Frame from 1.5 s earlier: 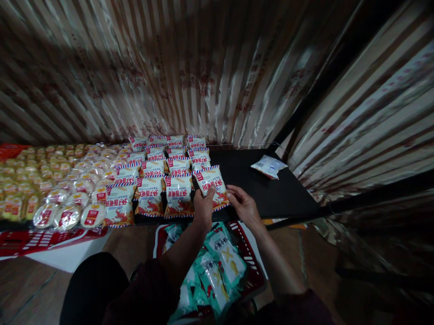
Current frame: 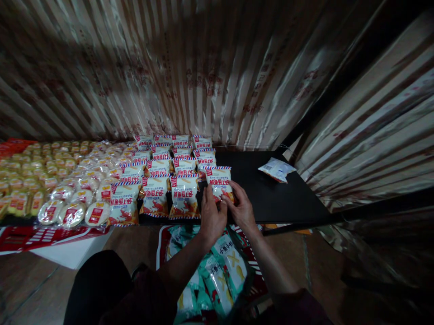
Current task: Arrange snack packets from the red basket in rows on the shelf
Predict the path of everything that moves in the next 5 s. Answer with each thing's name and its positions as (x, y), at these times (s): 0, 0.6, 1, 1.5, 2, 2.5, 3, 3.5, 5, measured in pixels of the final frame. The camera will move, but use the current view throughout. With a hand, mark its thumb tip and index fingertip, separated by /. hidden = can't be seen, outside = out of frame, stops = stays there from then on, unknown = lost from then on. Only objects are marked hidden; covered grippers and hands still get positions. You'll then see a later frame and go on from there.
white and orange snack packet with striped edges: (220, 184) (219, 180) (215, 178) (213, 176) stops
left hand: (223, 201)/(214, 185) (221, 208)/(212, 188) (218, 207)/(211, 187) (218, 209)/(214, 187) (216, 208)/(214, 187) (214, 207)/(213, 187) (213, 208)/(212, 186) (225, 193)/(222, 174) (201, 179)/(198, 166)
right hand: (225, 195)/(228, 182) (222, 190)/(226, 178) (218, 185)/(222, 174) (217, 184)/(220, 173) (216, 185)/(218, 173) (214, 186)/(217, 174) (216, 182)/(222, 171) (239, 160)/(227, 157) (203, 171)/(201, 161)

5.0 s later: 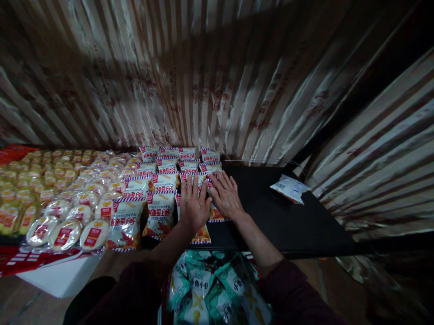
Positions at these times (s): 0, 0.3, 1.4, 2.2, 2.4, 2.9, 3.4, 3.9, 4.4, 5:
white and orange snack packet with striped edges: (290, 189) (290, 189) (290, 189) (290, 189) (290, 189) (284, 190) (275, 227) (271, 241) (264, 230) (261, 231)
left hand: (209, 198)/(206, 183) (203, 205)/(201, 188) (142, 232)/(140, 212) (226, 249)/(229, 225) (255, 245)/(256, 224) (268, 248)/(264, 228) (256, 251)/(255, 225) (262, 259)/(267, 234) (259, 242)/(257, 223) (253, 229)/(250, 223)
right hand: (211, 189)/(209, 177) (209, 200)/(209, 182) (157, 244)/(154, 223) (248, 217)/(253, 199) (269, 203)/(274, 189) (274, 195)/(278, 187) (262, 245)/(266, 221) (272, 263)/(267, 230) (302, 243)/(283, 214) (277, 234)/(262, 223)

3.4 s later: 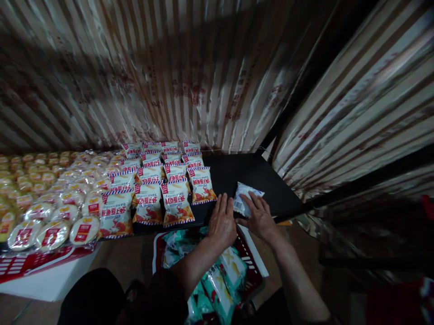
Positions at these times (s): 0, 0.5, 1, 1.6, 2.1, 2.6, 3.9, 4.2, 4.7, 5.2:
white and orange snack packet with striped edges: (248, 200) (243, 211) (236, 201) (232, 202) (230, 219) (228, 200) (238, 201) (235, 202) (226, 190) (225, 188)
left hand: (232, 220)/(231, 200) (237, 225)/(240, 205) (232, 211)/(231, 197) (224, 198)/(224, 196) (216, 212)/(217, 208) (215, 203)/(210, 197) (225, 211)/(220, 202) (231, 204)/(229, 200) (221, 194)/(218, 189) (218, 193)/(202, 182)
right hand: (239, 216)/(241, 197) (244, 227)/(240, 202) (262, 205)/(251, 187) (245, 202)/(236, 197) (239, 207)/(234, 202) (244, 202)/(234, 191) (242, 194)/(237, 192) (240, 196)/(233, 191) (235, 205)/(229, 194) (241, 203)/(232, 191)

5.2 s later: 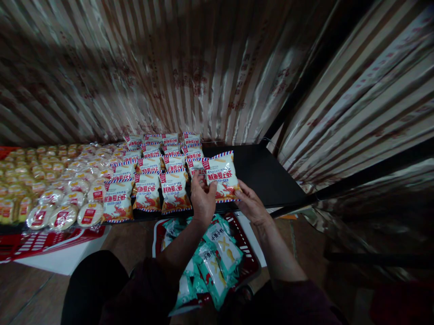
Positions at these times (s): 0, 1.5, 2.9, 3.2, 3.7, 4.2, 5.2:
white and orange snack packet with striped edges: (221, 177) (215, 187) (220, 192) (222, 189) (237, 185) (239, 187) (227, 192)
left hand: (214, 182)/(199, 171) (214, 184)/(210, 178) (216, 190)/(213, 180) (221, 187)/(219, 176) (230, 193)/(225, 176) (232, 197)/(232, 178) (218, 185)/(216, 183)
right hand: (235, 191)/(228, 180) (234, 189)/(228, 180) (234, 190)/(233, 187) (235, 190)/(230, 184) (254, 190)/(243, 176) (257, 191)/(239, 180) (232, 194)/(225, 184)

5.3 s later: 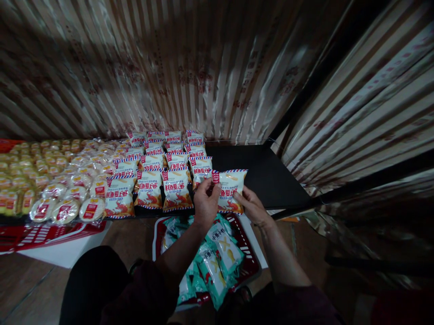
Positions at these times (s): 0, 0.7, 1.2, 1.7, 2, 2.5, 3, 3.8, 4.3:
white and orange snack packet with striped edges: (229, 191) (222, 184) (217, 185) (212, 185) (209, 185) (207, 186) stops
left hand: (220, 184)/(218, 181) (208, 205)/(209, 195) (204, 205)/(206, 203) (200, 204)/(201, 201) (199, 205)/(198, 196) (197, 207)/(199, 198) (201, 207)/(204, 194) (203, 204)/(207, 187) (205, 209)/(209, 190)
right hand: (233, 194)/(228, 184) (226, 187)/(224, 177) (224, 184)/(220, 182) (219, 184)/(219, 178) (217, 184)/(217, 179) (215, 184)/(215, 180) (215, 185)/(214, 182) (212, 185)/(216, 173) (213, 185)/(220, 173)

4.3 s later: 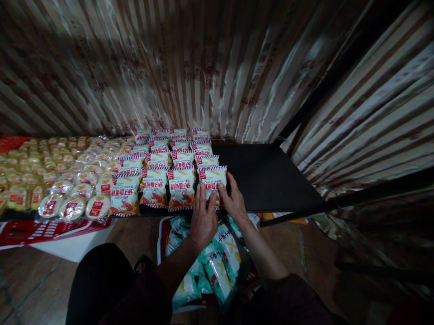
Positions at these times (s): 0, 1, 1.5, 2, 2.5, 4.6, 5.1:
left hand: (211, 209)/(216, 191) (211, 214)/(215, 195) (212, 243)/(222, 227) (224, 276)/(229, 252) (192, 266)/(200, 246) (221, 192)/(220, 173) (221, 191)/(219, 173)
right hand: (220, 185)/(227, 173) (217, 187)/(224, 172) (232, 193)/(239, 177) (245, 235)/(243, 226) (230, 240)/(234, 221) (219, 143)/(213, 142) (217, 135)/(208, 137)

